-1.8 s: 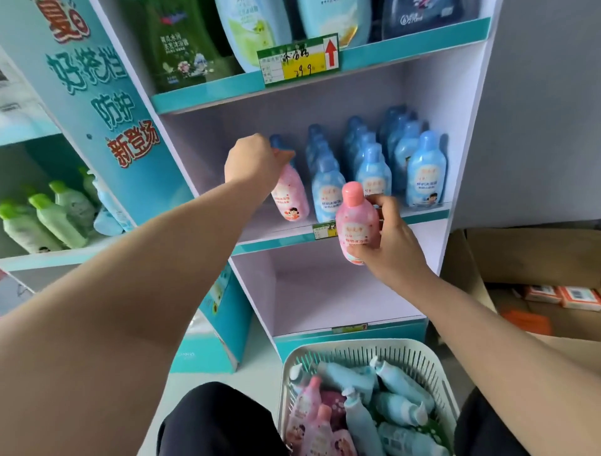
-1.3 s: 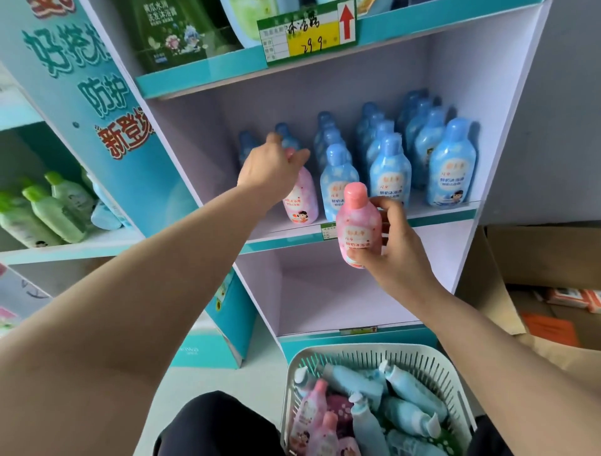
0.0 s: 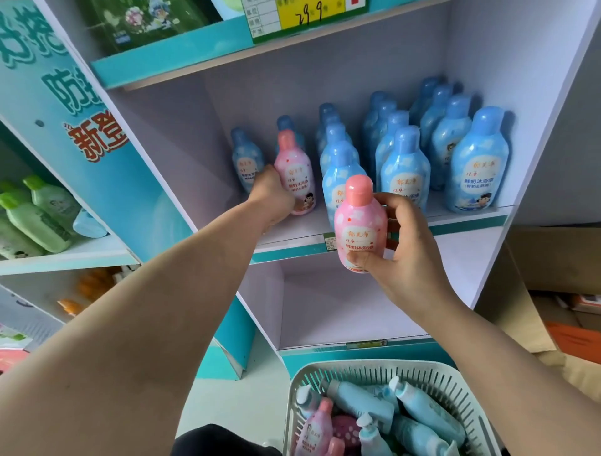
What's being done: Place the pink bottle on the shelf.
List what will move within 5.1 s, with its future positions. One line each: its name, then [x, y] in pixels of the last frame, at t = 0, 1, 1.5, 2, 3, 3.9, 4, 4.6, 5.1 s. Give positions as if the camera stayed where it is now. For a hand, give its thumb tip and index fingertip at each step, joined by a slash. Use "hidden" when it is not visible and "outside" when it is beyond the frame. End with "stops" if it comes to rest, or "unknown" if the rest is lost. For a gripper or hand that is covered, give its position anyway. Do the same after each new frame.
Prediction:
pink bottle: [295, 177] [298, 165] [290, 163] stops
pink bottle: [361, 227] [361, 228] [358, 234] [296, 208] [268, 194] [262, 186] [263, 184] [247, 209] [247, 209]
left hand: [302, 201]/[283, 179] [292, 171]/[279, 126] [285, 173]/[274, 149] [305, 192]/[284, 160] [253, 191]/[249, 140] [244, 171]/[238, 132] [243, 168]/[238, 132] [265, 226]/[268, 183] [322, 383]/[328, 348]
right hand: [344, 253]/[369, 201] [348, 256]/[368, 200] [348, 262]/[365, 203] [313, 252]/[328, 186] [341, 258]/[347, 237] [340, 255]/[349, 236] [339, 255]/[349, 237] [336, 282]/[342, 245] [381, 374]/[379, 341]

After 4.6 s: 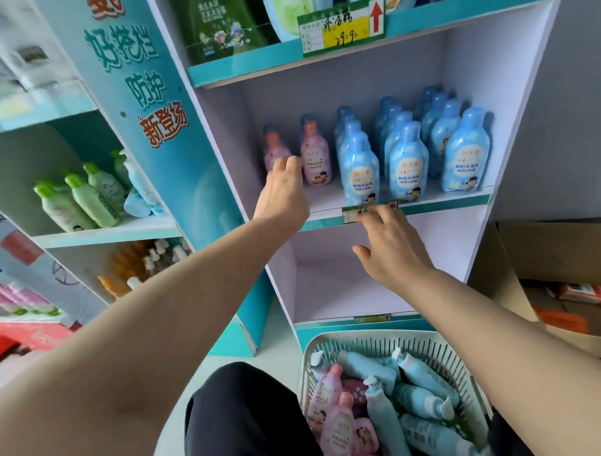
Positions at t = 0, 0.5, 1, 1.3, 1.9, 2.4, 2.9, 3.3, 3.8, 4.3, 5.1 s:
pink bottle: [324, 397] [324, 397] [324, 397] [324, 397] [323, 408] [321, 415] [332, 387] [320, 305] [307, 179] [324, 176] [320, 167]
pink bottle: [337, 427] [337, 427] [337, 427] [340, 445] [382, 369] [382, 363] [384, 357] [388, 304] [391, 247] [396, 242] [384, 244]
left hand: [296, 199]/[300, 165] [338, 331]/[343, 305] [309, 344]/[317, 342] [313, 345]/[316, 342] [331, 363]/[339, 351] [339, 369]/[343, 362] [326, 358]/[331, 349] [306, 275]/[299, 259] [286, 134]/[282, 127] [322, 164]/[315, 134] [308, 176]/[308, 120]
right hand: [353, 244]/[358, 215] [387, 324]/[386, 300] [359, 393]/[362, 388] [339, 399]/[345, 403] [368, 349]/[369, 333] [372, 342]/[374, 329] [374, 342]/[377, 325] [375, 281]/[381, 262] [384, 219]/[388, 205] [390, 215]/[395, 203] [376, 217]/[383, 204]

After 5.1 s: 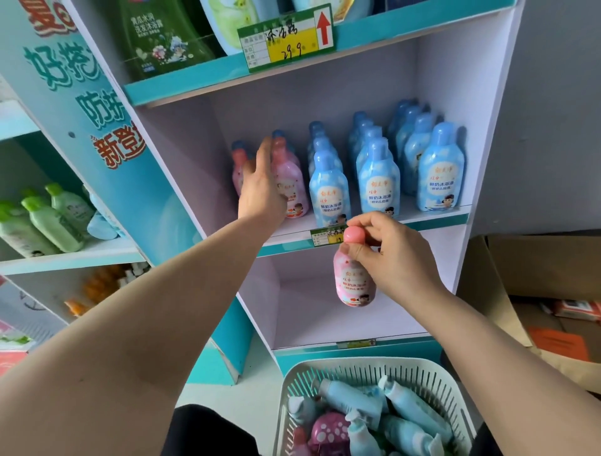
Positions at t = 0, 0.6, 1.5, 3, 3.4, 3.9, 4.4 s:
pink bottle: [354, 270] [268, 278] [246, 198] [239, 201] [217, 240] stops
left hand: [276, 196]/[272, 137] [324, 254]/[304, 219] [252, 195]/[236, 144] [246, 208]/[253, 161] [294, 343]/[303, 331] [294, 384]/[300, 365] [285, 379]/[289, 368]
right hand: [341, 243]/[349, 227] [291, 198]/[308, 187] [325, 239]/[331, 227] [325, 247]/[332, 224] [356, 351]/[344, 335] outside/[325, 453] outside/[325, 438]

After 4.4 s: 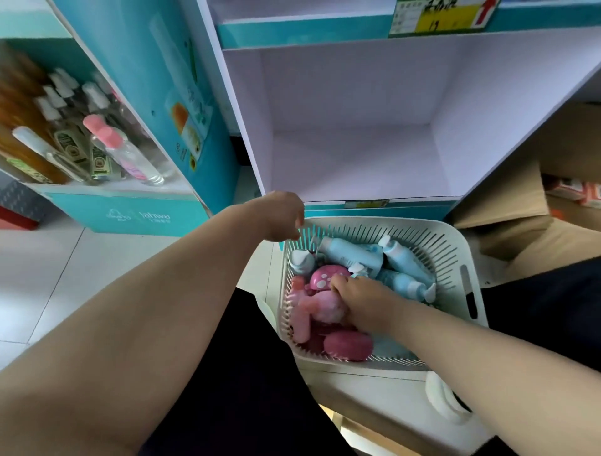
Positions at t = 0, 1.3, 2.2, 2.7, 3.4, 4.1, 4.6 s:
pink bottle: [324, 307] [384, 267] [485, 224] outside outside outside outside
pink bottle: [299, 312] [307, 322] [364, 229] outside outside outside outside
left hand: [301, 232]/[303, 222] [311, 287]/[307, 286] [361, 192]/[336, 190] outside outside outside outside
right hand: [345, 309]/[336, 286] [374, 286]/[378, 249] [437, 225]/[466, 172] [556, 3]/outside [495, 32]/outside [401, 32]/outside [377, 32]/outside

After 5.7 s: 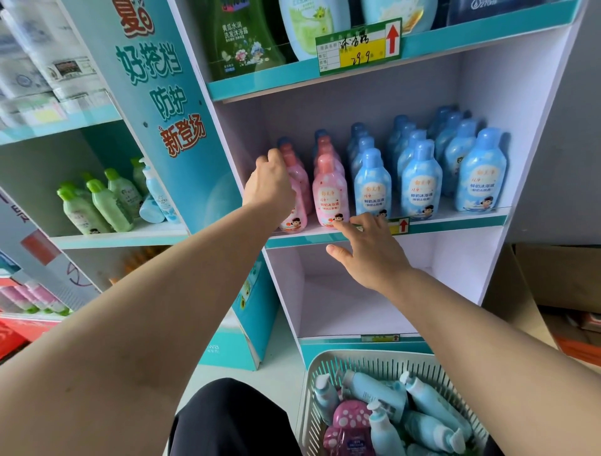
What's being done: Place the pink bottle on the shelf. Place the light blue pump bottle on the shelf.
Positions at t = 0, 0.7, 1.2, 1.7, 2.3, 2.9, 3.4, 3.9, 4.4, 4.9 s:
light blue pump bottle: [384, 433] [384, 433] [384, 433] [390, 453] [374, 416] [363, 316] [370, 292] [394, 287] [420, 273] [431, 263]
left hand: [287, 187]/[279, 160] [322, 278]/[323, 252] [334, 354]/[340, 340] [346, 366]/[347, 357] [336, 372]/[342, 351] [373, 334]/[360, 312] [375, 308]/[362, 294] [395, 300]/[379, 283] [417, 283]/[401, 266] [426, 269]/[410, 259]
right hand: [328, 242]/[335, 216] [360, 297]/[368, 279] [385, 361]/[392, 350] [375, 414]/[371, 399] [372, 393]/[377, 378] [370, 295]/[384, 291] [417, 326]/[408, 309] [431, 329]/[436, 314] [439, 315]/[444, 299] [439, 314]/[445, 294]

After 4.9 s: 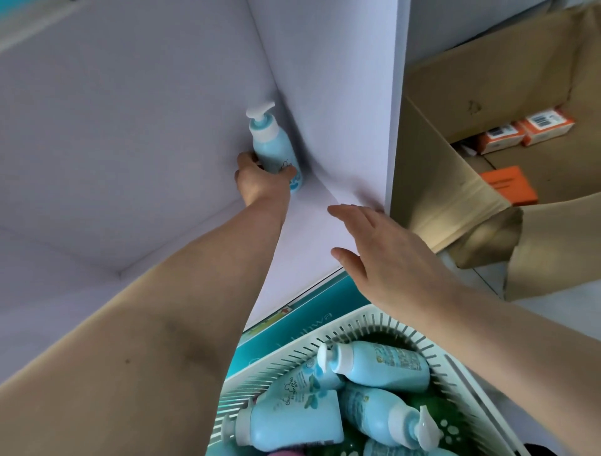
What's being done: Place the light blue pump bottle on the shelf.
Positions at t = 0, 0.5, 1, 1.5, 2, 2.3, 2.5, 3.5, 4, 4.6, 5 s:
light blue pump bottle: [275, 150] [288, 160] stops
light blue pump bottle: [378, 365] [378, 365] [378, 365] [382, 364] [376, 369] [317, 283] [297, 234] [303, 185] [300, 168] [301, 164] [303, 177]
left hand: [292, 167]/[263, 160] [280, 196]/[266, 170] [324, 372]/[333, 355] [352, 379]/[332, 339] [360, 340]/[345, 328] [276, 213]/[256, 220] [266, 170]/[245, 181] [313, 187]/[282, 168] [305, 169]/[278, 150] [308, 184]/[267, 153] [343, 365]/[355, 352]
right hand: [330, 246]/[327, 200] [339, 284]/[324, 256] [379, 320]/[356, 314] [401, 337]/[361, 328] [417, 288]/[388, 259] [406, 269]/[374, 233] [394, 270]/[371, 232] [404, 276]/[383, 221] [397, 297]/[370, 251] [396, 293]/[363, 258] [387, 381]/[382, 362]

